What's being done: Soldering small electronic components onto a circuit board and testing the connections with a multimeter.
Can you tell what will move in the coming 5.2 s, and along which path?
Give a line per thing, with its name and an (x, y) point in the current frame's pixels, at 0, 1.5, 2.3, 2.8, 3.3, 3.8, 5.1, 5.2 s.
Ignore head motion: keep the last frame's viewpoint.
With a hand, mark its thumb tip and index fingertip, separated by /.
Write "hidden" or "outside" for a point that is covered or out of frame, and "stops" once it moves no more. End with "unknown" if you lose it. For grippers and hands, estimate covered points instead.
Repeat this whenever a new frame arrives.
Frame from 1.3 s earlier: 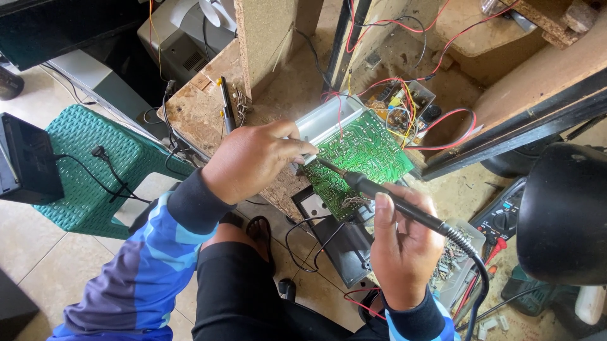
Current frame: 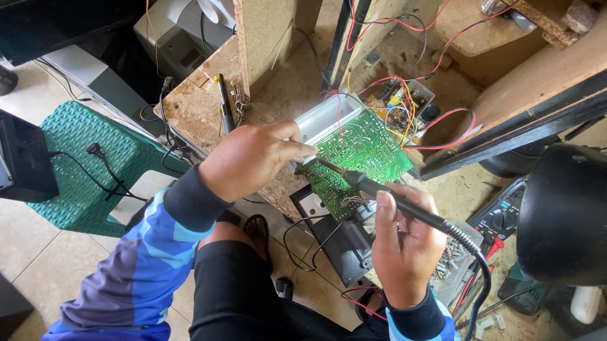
black soldering iron: (381, 193) (414, 240) hidden hidden (476, 319) (458, 313) (400, 186) (397, 184)
left hand: (286, 150)/(313, 154) (281, 148)/(313, 151) (300, 157)/(305, 151) (283, 147)/(292, 129) (248, 243)/(264, 247) (282, 266)/(280, 259) (335, 125)/(333, 133) (335, 125)/(333, 134)
right hand: (384, 197)/(389, 191) (430, 256)/(436, 244) unknown

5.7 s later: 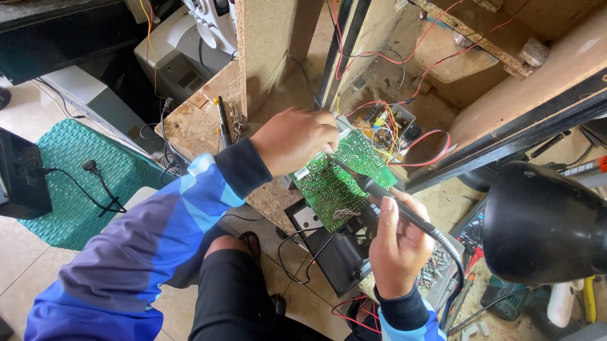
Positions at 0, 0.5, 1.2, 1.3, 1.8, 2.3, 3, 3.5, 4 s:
black soldering iron: (382, 194) (380, 193) (383, 216) (380, 222) (365, 214) stops
left hand: (321, 139)/(323, 152) (321, 140)/(325, 152) (316, 153)/(313, 163) (313, 156)/(311, 164) (307, 150)/(310, 163) stops
right hand: (389, 203)/(392, 194) (388, 204)/(391, 195) (392, 230)/(395, 218) (386, 235)/(390, 223) (372, 225)/(374, 217) (370, 221)/(372, 212) (365, 224)/(371, 213) (369, 222)/(372, 213) (370, 221)/(374, 211)

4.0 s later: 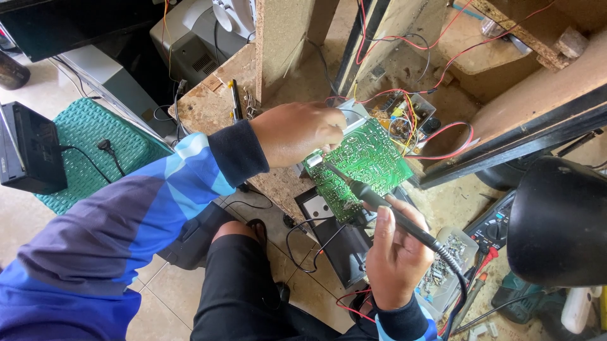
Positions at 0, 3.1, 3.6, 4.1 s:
black soldering iron: (377, 201) outside stops
right hand: (384, 211)/(389, 202) outside outside outside

